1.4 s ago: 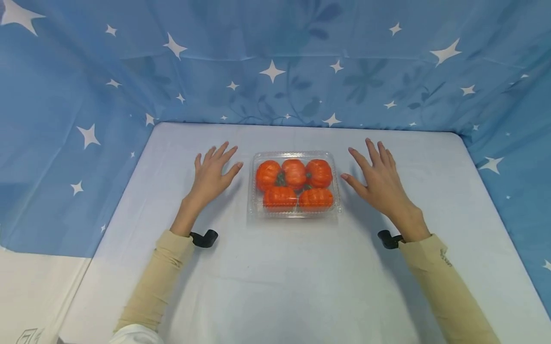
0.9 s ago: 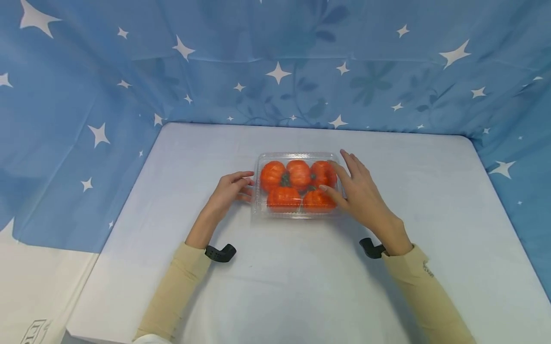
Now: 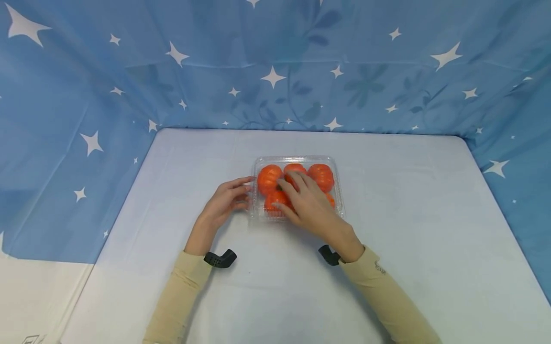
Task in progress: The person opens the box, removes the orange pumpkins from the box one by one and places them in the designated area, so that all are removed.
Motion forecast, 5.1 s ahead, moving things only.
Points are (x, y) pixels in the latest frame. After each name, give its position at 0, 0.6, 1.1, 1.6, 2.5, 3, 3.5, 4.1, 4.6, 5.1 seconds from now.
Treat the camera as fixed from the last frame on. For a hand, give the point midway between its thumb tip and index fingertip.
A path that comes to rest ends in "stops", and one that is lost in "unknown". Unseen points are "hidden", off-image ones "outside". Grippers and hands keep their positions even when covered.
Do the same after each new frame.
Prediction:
right hand: (281, 194) (267, 205) (265, 205) (267, 205) (291, 208) (313, 208) (334, 199) (337, 198) (341, 187) (342, 161)

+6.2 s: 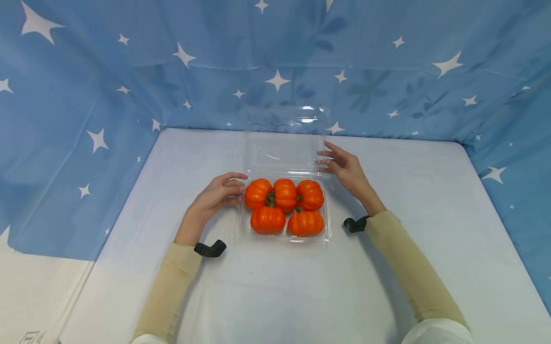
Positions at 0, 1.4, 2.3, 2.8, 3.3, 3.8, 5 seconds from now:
small orange pumpkin: (310, 195) (310, 195) (310, 195) (309, 195) (309, 195) (309, 195) (325, 183)
right hand: (328, 152) (332, 167) (321, 188) (314, 195) (312, 196) (314, 195) (339, 187)

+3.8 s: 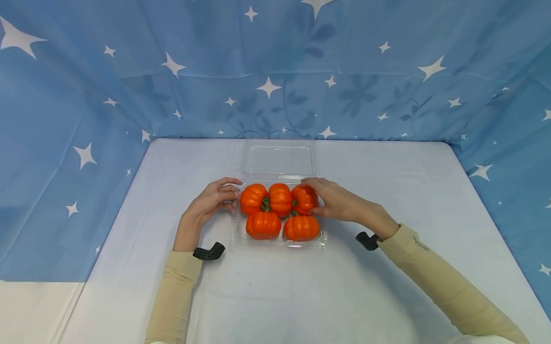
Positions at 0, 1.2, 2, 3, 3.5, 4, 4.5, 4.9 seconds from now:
small orange pumpkin: (305, 200) (320, 187) (338, 171) (346, 163) stops
right hand: (309, 199) (334, 191) (353, 175) (359, 165) (359, 161) (360, 165) (363, 171) (357, 174)

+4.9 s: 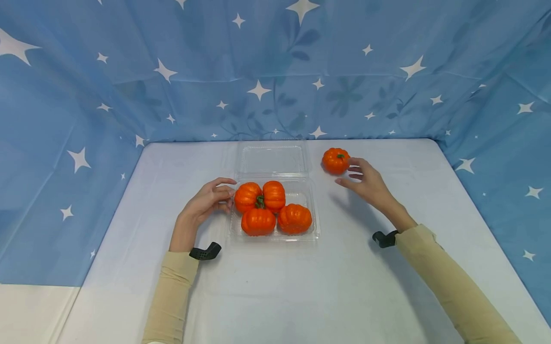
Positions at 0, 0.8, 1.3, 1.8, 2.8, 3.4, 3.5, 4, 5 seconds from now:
small orange pumpkin: (294, 219) (294, 219) (294, 219) (291, 225) (287, 225) (287, 224) (287, 224) (290, 222) (294, 198)
right hand: (346, 171) (314, 184) (298, 197) (293, 212) (290, 221) (292, 221) (292, 221) (295, 220) (302, 198)

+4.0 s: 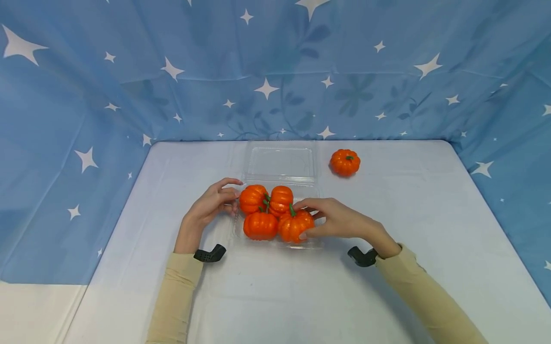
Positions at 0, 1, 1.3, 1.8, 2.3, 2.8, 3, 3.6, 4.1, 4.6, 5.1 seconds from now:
small orange pumpkin: (296, 226) (301, 201) (303, 197) (313, 190) (317, 183) (328, 177) stops
right hand: (301, 224) (309, 202) (313, 199) (321, 192) (326, 186) (336, 180) (338, 177) (343, 178) (337, 180) (337, 182) (341, 182)

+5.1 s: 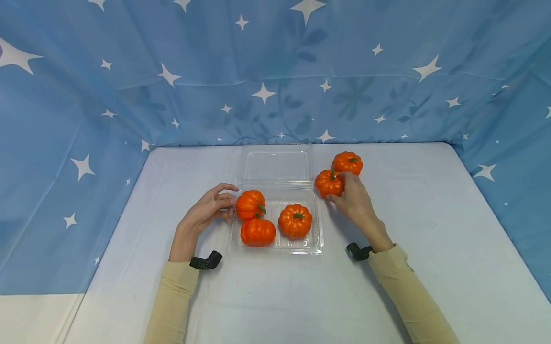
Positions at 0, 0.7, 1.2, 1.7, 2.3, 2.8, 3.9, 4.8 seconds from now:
small orange pumpkin: (295, 222) (295, 222) (295, 222) (294, 221) (294, 221) (293, 215) (318, 196) (353, 180)
right hand: (340, 187) (325, 192) (311, 209) (300, 220) (299, 222) (299, 217) (326, 198) (360, 182)

